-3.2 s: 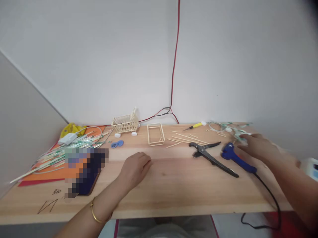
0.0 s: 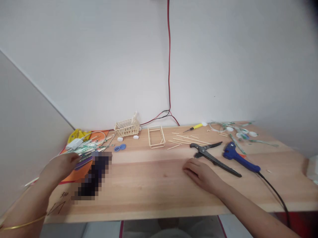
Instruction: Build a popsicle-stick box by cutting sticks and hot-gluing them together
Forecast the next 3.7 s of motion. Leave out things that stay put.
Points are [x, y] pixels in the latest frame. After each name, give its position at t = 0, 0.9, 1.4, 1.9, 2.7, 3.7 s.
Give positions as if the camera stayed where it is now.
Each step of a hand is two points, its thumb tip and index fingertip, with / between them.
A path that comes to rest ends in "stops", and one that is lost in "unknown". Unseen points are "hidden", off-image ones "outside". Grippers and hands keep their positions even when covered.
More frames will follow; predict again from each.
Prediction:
right hand: [187, 171]/[184, 172] [188, 169]/[186, 173] [188, 169]/[187, 173] [187, 169]/[186, 173] [187, 164]/[185, 167] [185, 164]/[182, 166]

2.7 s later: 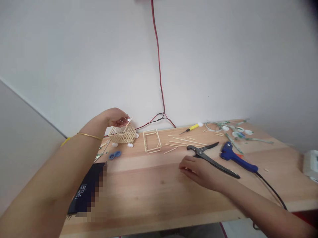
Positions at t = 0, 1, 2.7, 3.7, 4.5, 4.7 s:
right hand: [184, 170]/[182, 172] [182, 169]/[179, 172] [181, 158]/[179, 161] [163, 148]/[162, 147] [165, 148]/[163, 150] [175, 145]/[172, 147]

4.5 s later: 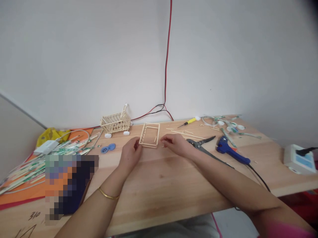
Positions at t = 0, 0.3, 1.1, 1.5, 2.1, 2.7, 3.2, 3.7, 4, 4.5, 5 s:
rectangular stick box frame: [150, 136] [148, 137] [151, 142] stops
short wooden stick: hidden [169, 143] [172, 151] stops
short wooden stick: hidden hidden hidden [173, 135] [165, 126] [147, 131] [150, 131] stops
left hand: [141, 145]/[143, 141] [138, 145]/[139, 143] [144, 155]/[143, 143] [143, 162]/[141, 154] [136, 136]/[136, 136] [140, 133]/[140, 133] [143, 132]/[143, 135] [143, 132]/[144, 134] [144, 133]/[145, 135] [146, 133]/[145, 134] [147, 134]/[145, 135]
right hand: [165, 142]/[162, 144] [175, 139]/[172, 140] [176, 150]/[175, 152] [182, 136]/[180, 138] [170, 129]/[169, 131] [157, 132]/[154, 134] [160, 133]/[158, 133] [165, 132]/[162, 134] stops

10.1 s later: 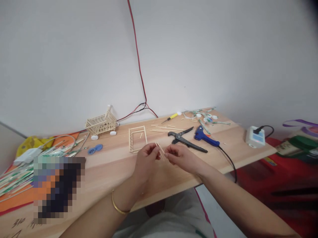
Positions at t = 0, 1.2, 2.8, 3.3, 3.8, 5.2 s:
short wooden stick: [159, 150] [142, 155] [144, 148] [145, 146] [148, 142] [151, 152]
long wooden stick: hidden hidden hidden hidden [173, 126] [152, 140]
left hand: [162, 148]/[161, 151] [141, 157]/[142, 159] [143, 148]/[145, 150] [147, 147]/[148, 148] [148, 143]/[149, 144] [154, 150]/[155, 153]
right hand: [166, 154]/[169, 159] [151, 154]/[145, 154] unknown

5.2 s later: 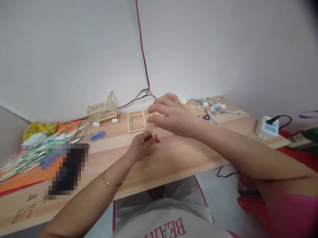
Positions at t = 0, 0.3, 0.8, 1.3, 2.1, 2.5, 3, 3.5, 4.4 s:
long wooden stick: [154, 127] [154, 127] [157, 131] [158, 131] [158, 133] [158, 137] [157, 139] [157, 136] [157, 132]
left hand: [156, 138]/[157, 141] [156, 141]/[158, 142] [156, 143]/[156, 148] [156, 143]/[161, 142] [157, 145]/[158, 150] [156, 146]/[158, 152] [147, 147]/[149, 142] [153, 146]/[159, 143] [156, 147]/[159, 150]
right hand: [158, 120]/[155, 124] [159, 138]/[157, 135] [157, 141]/[157, 142] [156, 142]/[157, 143] [155, 143]/[158, 144] [155, 144]/[157, 145] [155, 144]/[156, 145] [155, 141]/[155, 142] [155, 144]/[157, 145]

